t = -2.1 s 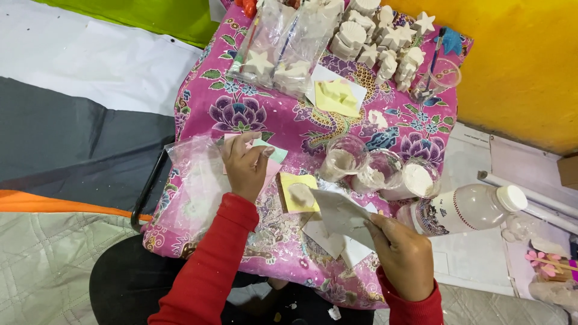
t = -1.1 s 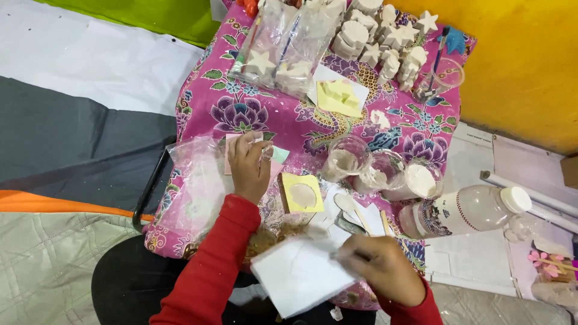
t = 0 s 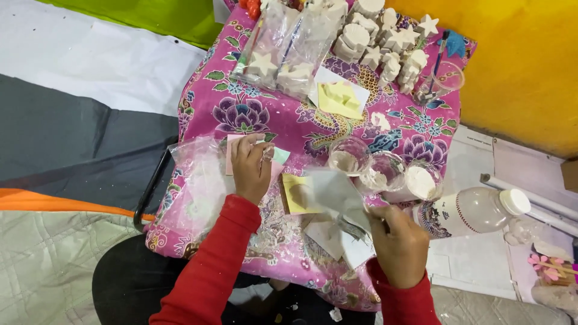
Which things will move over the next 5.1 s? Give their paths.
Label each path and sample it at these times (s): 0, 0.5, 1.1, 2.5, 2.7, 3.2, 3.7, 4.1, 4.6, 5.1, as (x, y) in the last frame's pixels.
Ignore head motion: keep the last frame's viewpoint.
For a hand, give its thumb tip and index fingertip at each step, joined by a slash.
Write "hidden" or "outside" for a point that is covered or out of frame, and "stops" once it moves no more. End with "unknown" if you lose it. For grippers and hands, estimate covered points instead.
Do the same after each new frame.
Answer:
white paper card: (339, 196) (309, 260) (319, 215) (319, 236) (345, 200) (324, 251) (345, 203) (329, 246) (344, 200) (340, 244)
right hand: (372, 211)/(375, 211) (337, 267)/(338, 269) (342, 244)/(343, 248) (353, 237)/(375, 240) (365, 212)/(361, 198) (360, 232)/(361, 224) (364, 213)/(359, 197) (368, 227)/(365, 216) (367, 210)/(365, 194) (370, 228)/(367, 217)

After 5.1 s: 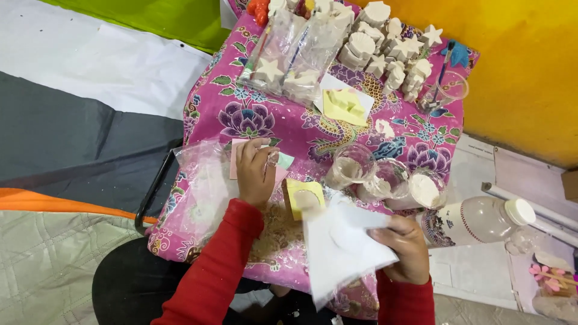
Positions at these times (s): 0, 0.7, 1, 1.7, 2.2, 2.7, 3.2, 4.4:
white paper card: (345, 250) (330, 210) (330, 217) (349, 208) (334, 276) (363, 213) (337, 291) (323, 264)
left hand: (273, 158)/(277, 152) (275, 158)/(279, 152) (274, 158)/(278, 153) (276, 156)/(278, 153) (279, 165)/(279, 156) (277, 204)/(283, 188) (280, 205)/(281, 191) (286, 211)/(289, 196)
right hand: (376, 234)/(373, 223) (368, 221)/(365, 207) (367, 223)/(368, 210) (371, 219)/(371, 203) (372, 283)/(360, 270) (394, 237)/(395, 224) (365, 267)/(356, 262) (326, 215)/(326, 206)

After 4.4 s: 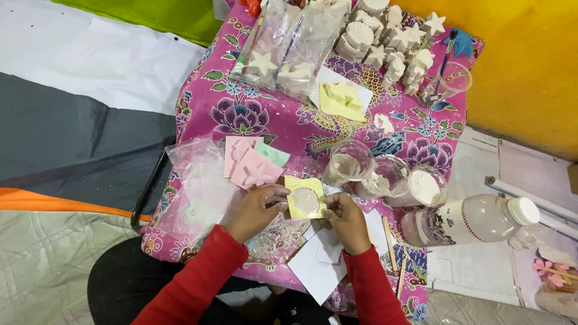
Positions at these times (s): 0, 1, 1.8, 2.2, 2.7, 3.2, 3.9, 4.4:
white paper card: (322, 262) (322, 262) (323, 260) (326, 263) (357, 241) (344, 261) (349, 245) (328, 225)
left hand: (285, 208)/(288, 193) (276, 211)/(283, 199) (276, 204)/(281, 196) (276, 199)/(277, 190) (277, 197)/(277, 188) (275, 200)/(275, 187) (275, 203)/(276, 189) (277, 201)/(278, 193)
right hand: (325, 212)/(325, 202) (327, 202)/(324, 193) (335, 236)/(332, 218) (350, 245)/(340, 238) (365, 252)/(363, 242) (360, 265)/(378, 274) (367, 249)/(366, 230) (359, 227)/(361, 216)

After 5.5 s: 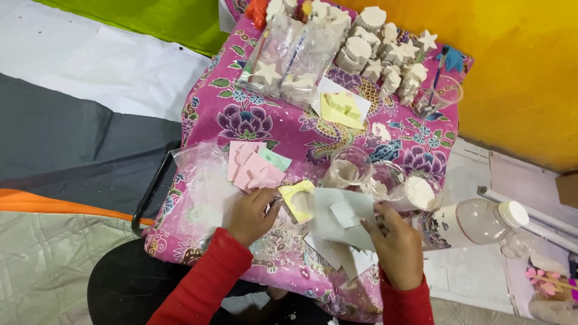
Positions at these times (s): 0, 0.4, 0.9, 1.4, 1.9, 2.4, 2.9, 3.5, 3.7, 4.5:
white paper card: (344, 217) (356, 221) (346, 263) (326, 229) (351, 239) (332, 245) (347, 210) (342, 209) (349, 232) (311, 250)
right hand: (364, 225)/(375, 207) (368, 229)/(374, 221) (380, 259)/(375, 234) (356, 225)/(358, 220) (372, 240)/(366, 221) (361, 224)/(362, 217) (362, 213)/(364, 209) (370, 211)/(375, 204) (385, 224)/(382, 218) (346, 218)/(348, 212)

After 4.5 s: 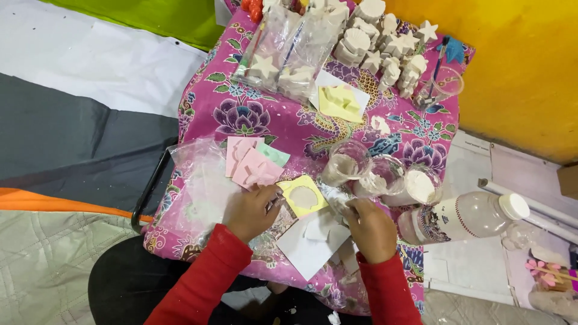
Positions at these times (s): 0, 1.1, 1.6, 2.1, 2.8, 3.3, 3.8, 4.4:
white paper card: (312, 242) (312, 242) (312, 242) (312, 242) (308, 246) (320, 254) (302, 302) (344, 226)
yellow shell mold filled with plaster: (303, 197) (306, 190) (313, 195) (307, 200) (296, 194) stops
left hand: (278, 201)/(278, 191) (277, 205)/(280, 188) (275, 191)/(276, 177) (264, 185)/(303, 186) (253, 183)/(287, 180) (256, 184)/(277, 173) (256, 184)/(281, 174) (258, 186)/(288, 182)
right hand: (346, 214)/(348, 207) (328, 199)/(329, 195) (338, 199)/(334, 199) (329, 201)/(328, 201) (316, 233)/(327, 219) (339, 246)/(332, 239) (360, 290)/(332, 287) (362, 235)/(368, 239)

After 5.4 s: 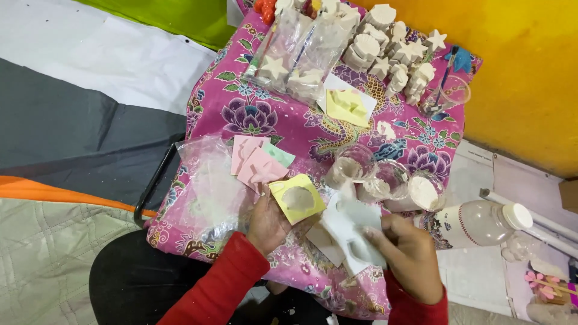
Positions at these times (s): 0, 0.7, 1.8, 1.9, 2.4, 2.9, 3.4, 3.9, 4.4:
white paper card: (354, 231) (348, 238) (312, 207) (334, 195) (309, 197) (301, 227) (300, 194) (304, 196) (305, 197)
yellow shell mold filled with plaster: (297, 199) (296, 199) (297, 181) (290, 198) (291, 213) (303, 194) (293, 217) (295, 219) hidden
left hand: (263, 188)/(291, 184) (266, 186)/(293, 183) (263, 183)/(293, 183) (262, 183)/(293, 184) (262, 187)/(286, 184) (257, 186)/(286, 181) (251, 186)/(287, 180) (271, 186)/(293, 185) (290, 193)/(297, 187)
right hand: (369, 236)/(373, 237) (359, 238)/(361, 232) (339, 203)/(340, 196) (357, 204)/(363, 196) (327, 220)/(332, 223) (326, 247)/(331, 240) (319, 199)/(335, 188) (318, 202)/(342, 186) (321, 204)/(329, 194)

